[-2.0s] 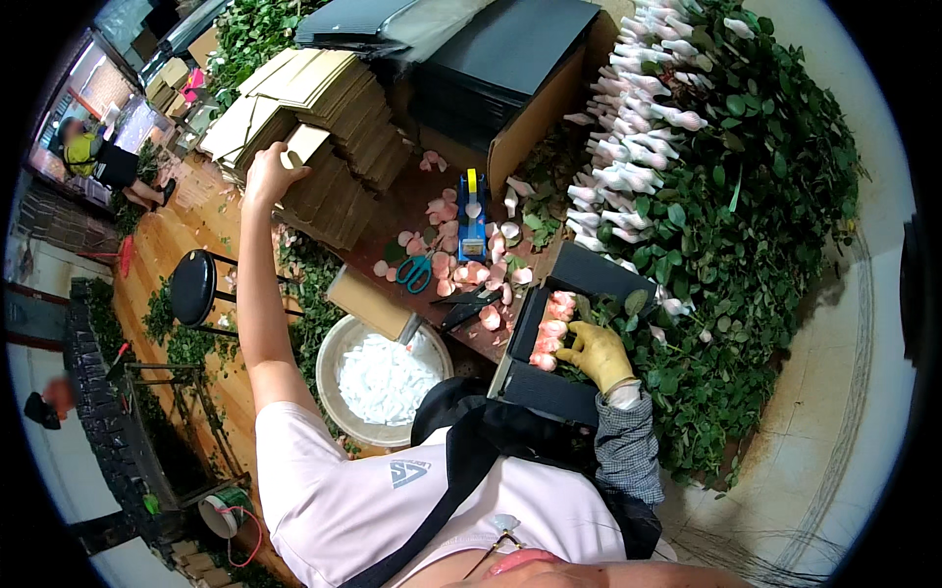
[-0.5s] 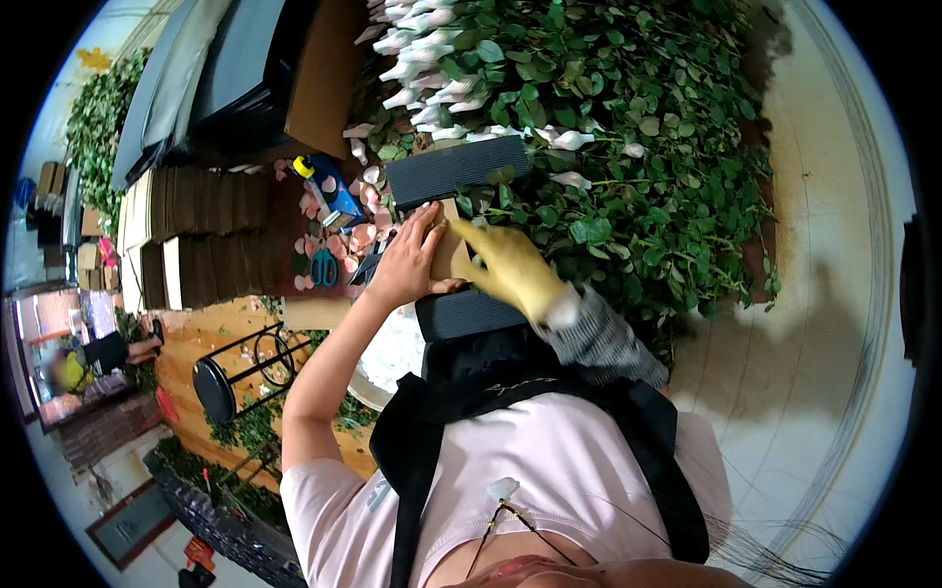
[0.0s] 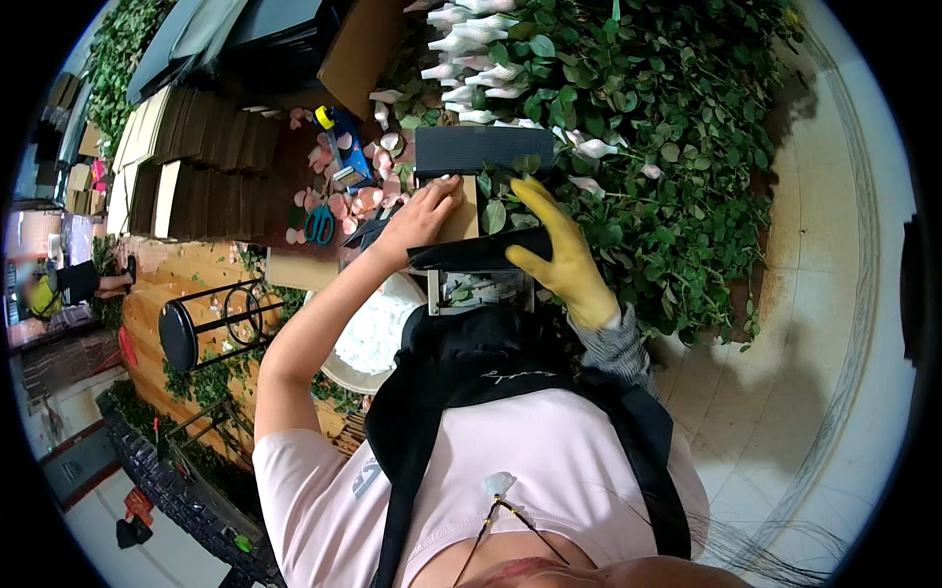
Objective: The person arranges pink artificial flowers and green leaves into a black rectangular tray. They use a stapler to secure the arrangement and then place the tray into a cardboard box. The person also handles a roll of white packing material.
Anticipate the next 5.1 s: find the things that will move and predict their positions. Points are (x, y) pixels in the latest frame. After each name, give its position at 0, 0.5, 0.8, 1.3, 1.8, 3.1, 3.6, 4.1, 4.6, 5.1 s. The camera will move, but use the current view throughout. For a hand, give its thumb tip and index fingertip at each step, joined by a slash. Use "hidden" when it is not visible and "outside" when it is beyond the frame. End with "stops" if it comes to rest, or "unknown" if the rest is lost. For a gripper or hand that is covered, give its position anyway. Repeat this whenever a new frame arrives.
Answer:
black stapler: (367, 232) (367, 232) (367, 232) (367, 232) (367, 232) (412, 254) (394, 283) (414, 283) (413, 227) (403, 220)
left hand: (454, 239)/(455, 197) (447, 209)/(457, 192) (449, 262)/(459, 209) (453, 246)/(407, 190) (459, 243)/(451, 223) (402, 295)/(400, 242) (403, 311)/(386, 278) (389, 293)/(387, 285) (412, 242)/(427, 242) (411, 239)/(416, 236)
right hand: (515, 257)/(515, 202) (490, 218)/(498, 213) (473, 176)/(468, 141) (486, 224)/(482, 196) (502, 226)/(490, 192) (471, 235)/(467, 218) (471, 228)/(463, 213) (469, 226)/(462, 212) (470, 234)/(468, 221) (472, 243)/(473, 217)

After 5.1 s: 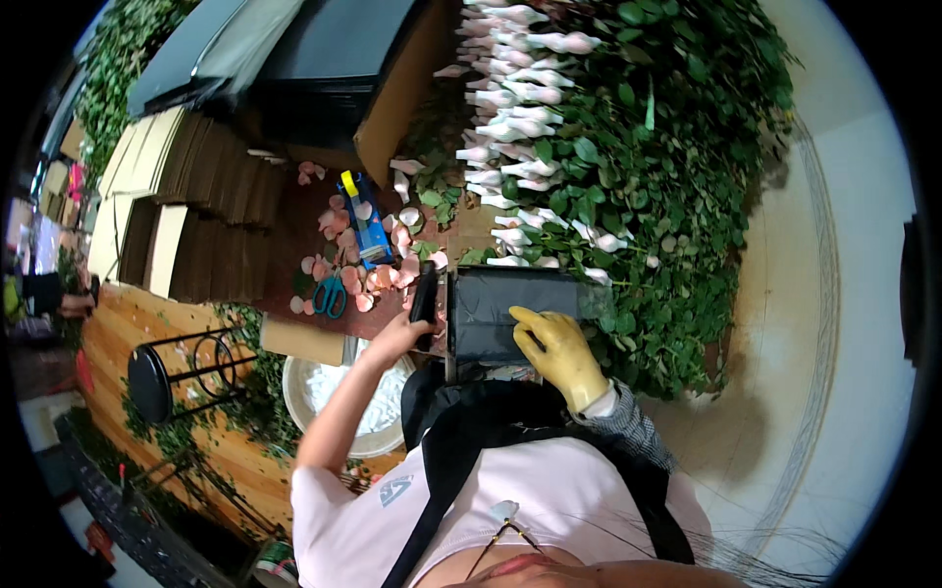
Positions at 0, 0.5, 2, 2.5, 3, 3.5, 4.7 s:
black stapler: (424, 301) (580, 348) (423, 344) (381, 296) (370, 306) stops
strip of clear tape: hidden hidden hidden hidden (451, 247) (480, 316) (501, 312)
left hand: (432, 321)/(434, 317) (517, 335)/(529, 280) (445, 364)/(414, 339) (376, 318)/(359, 295) (369, 334)/(361, 323) (363, 346)/(358, 339) (476, 239)/(483, 239)
right hand: (512, 336)/(511, 310) (577, 373)/(590, 373) (448, 391)/(446, 355) (368, 226)/(373, 238) (443, 261)/(447, 286) (480, 313)/(503, 326) (530, 364)/(520, 375)

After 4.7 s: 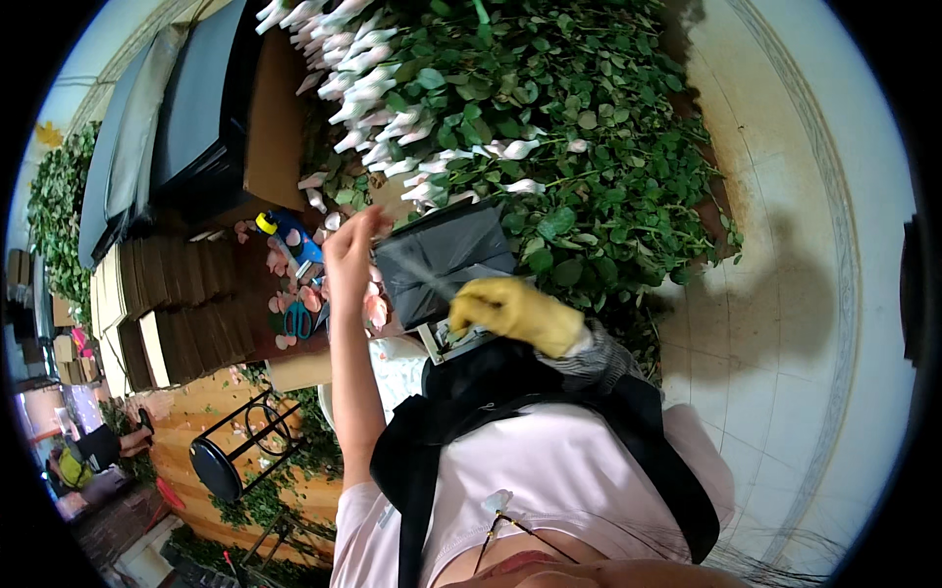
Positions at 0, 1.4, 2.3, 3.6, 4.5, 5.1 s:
rose bouquet in black corrugated wrap: (447, 262) (442, 258) (549, 208) (595, 285) (452, 519) (423, 551)
left hand: (371, 214)/(384, 209) (493, 254)/(488, 222) (435, 353)/(457, 316) (541, 358)/(497, 262) (500, 546)/(481, 541) (435, 558)/(439, 546)
right hand: (459, 308)/(459, 322) (505, 281)/(510, 282) (608, 251)/(598, 221) (637, 122)/(639, 86) (392, 550)/(380, 546) (436, 405)/(440, 398)

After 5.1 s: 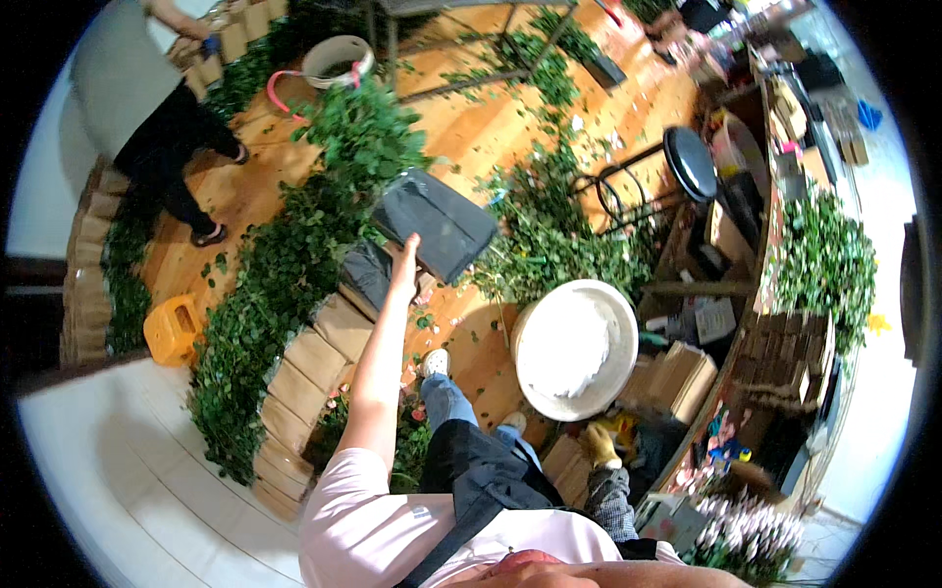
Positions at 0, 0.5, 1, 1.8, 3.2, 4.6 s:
rose bouquet in black corrugated wrap: (424, 218) (406, 243) stops
large brown corrugated wrapping sheet: (681, 369) (681, 369) (681, 369) (683, 373) (715, 407) (692, 526)
left hand: (415, 236)/(403, 236) (434, 288)/(420, 267) (696, 531)/(701, 535) (689, 432)/(690, 428) (698, 490)/(708, 486) (728, 494)/(722, 490)
right hand: (588, 426)/(579, 424) (551, 465)/(550, 459) (586, 486)/(592, 473) (670, 519)/(678, 520) (724, 473)/(730, 451) (709, 569)/(718, 566)

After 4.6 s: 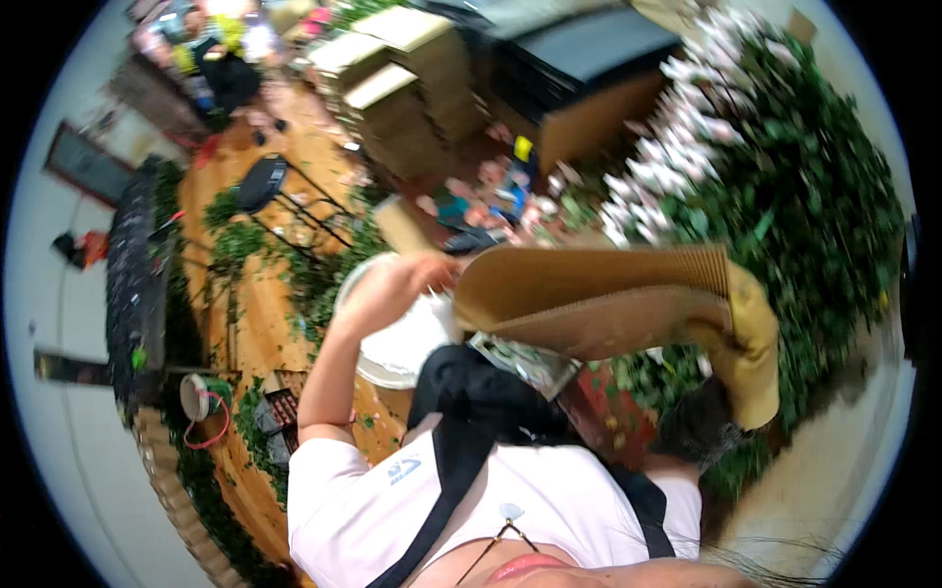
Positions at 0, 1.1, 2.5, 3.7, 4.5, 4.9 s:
large brown corrugated wrapping sheet: (592, 298) (579, 312) (576, 324) (573, 332) (575, 297) (545, 300)
small brown cardboard insert: (380, 85) (380, 85) (401, 81) (547, 310) (545, 292) (540, 290)
left hand: (437, 265)/(444, 269) (547, 348)/(571, 319) (397, 106)/(384, 82) (545, 304)/(534, 302) (530, 333)/(534, 318) (522, 324)/(527, 313)
right hand: (686, 321)/(687, 298) (580, 273)/(593, 252) (568, 356)/(584, 308) (569, 333)/(572, 315) (532, 371)/(543, 358) (721, 370)/(723, 368)

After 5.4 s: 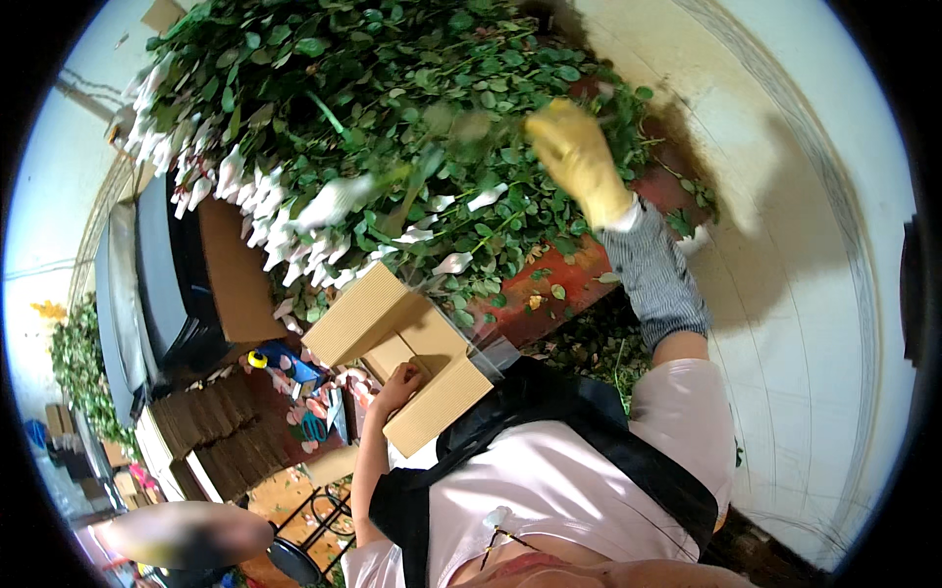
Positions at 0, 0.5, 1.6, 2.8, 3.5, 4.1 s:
pink rose with white net sleeve: (419, 165) (467, 334) (471, 332) (470, 331) (454, 345) (454, 345)
pink rose with white net sleeve: (455, 263) (455, 263) (455, 263) (492, 136) (462, 323) (459, 325)
right hand: (540, 141)/(533, 126) (508, 322)/(494, 302) (526, 201)/(524, 191) (571, 138)/(552, 118) (485, 327)/(473, 315) (528, 147)/(540, 130)

